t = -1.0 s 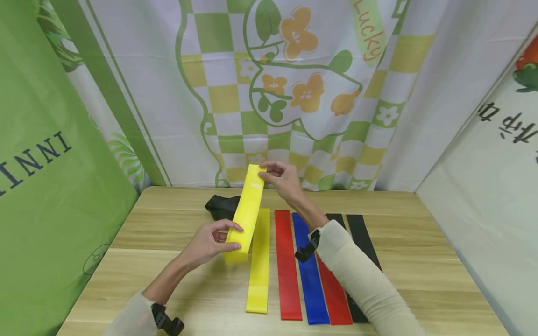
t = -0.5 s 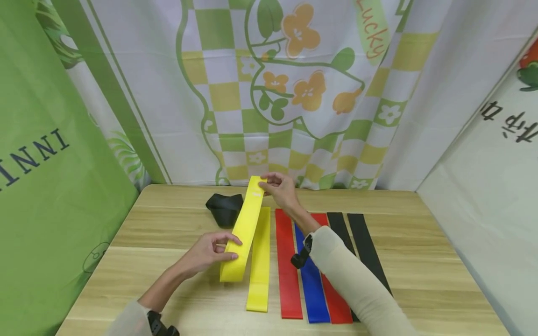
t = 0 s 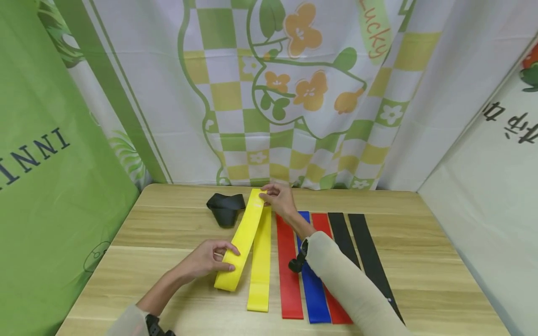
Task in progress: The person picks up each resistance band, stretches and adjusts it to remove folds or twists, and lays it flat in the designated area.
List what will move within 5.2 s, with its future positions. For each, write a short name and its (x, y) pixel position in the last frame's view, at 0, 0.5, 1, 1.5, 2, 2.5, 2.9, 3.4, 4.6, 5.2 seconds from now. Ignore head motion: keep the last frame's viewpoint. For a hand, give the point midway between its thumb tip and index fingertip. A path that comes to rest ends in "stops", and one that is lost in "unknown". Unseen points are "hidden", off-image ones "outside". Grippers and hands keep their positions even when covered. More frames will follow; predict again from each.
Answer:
yellow resistance band: (244, 239) (243, 249) (240, 252) stops
left hand: (241, 261) (241, 273) (239, 278) (240, 279) (240, 280) (234, 264) (221, 231) (208, 201) (219, 195) (211, 194)
right hand: (264, 192) (259, 203) (253, 205) (253, 207) (253, 208) (252, 206) (247, 201) (236, 204) (233, 212) (238, 206)

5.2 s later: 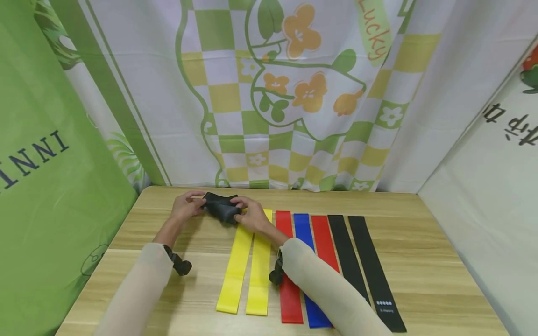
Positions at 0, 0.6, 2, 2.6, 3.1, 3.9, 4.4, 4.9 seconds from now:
black resistance band: (222, 207) (221, 207) (227, 204) (233, 207) stops
left hand: (210, 196) (204, 198) (204, 199) (203, 200) (201, 194) stops
right hand: (237, 208) (245, 199) (259, 188) (274, 186) (273, 189) (279, 192) stops

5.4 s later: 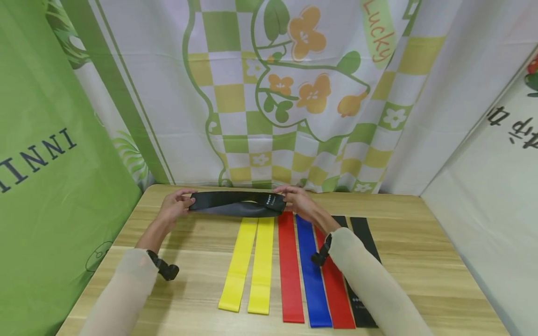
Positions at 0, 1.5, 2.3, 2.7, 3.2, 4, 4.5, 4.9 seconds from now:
black resistance band: (236, 203) (232, 207) (222, 216) (216, 223) (213, 227) (211, 241) (214, 246) (215, 247)
left hand: (201, 195) (194, 205) (184, 229) (180, 245) (181, 254) (184, 275) (191, 282) (196, 286)
right hand: (282, 195) (279, 198) (268, 194) (263, 193) (258, 196) (245, 198) (241, 202) (242, 204)

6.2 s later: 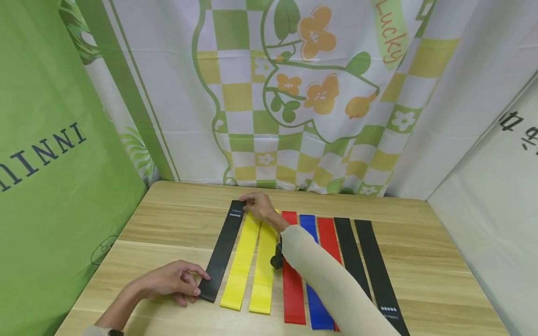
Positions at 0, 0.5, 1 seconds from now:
left hand: (209, 284) (204, 261) (201, 227)
right hand: (247, 204) (251, 200) (266, 199)

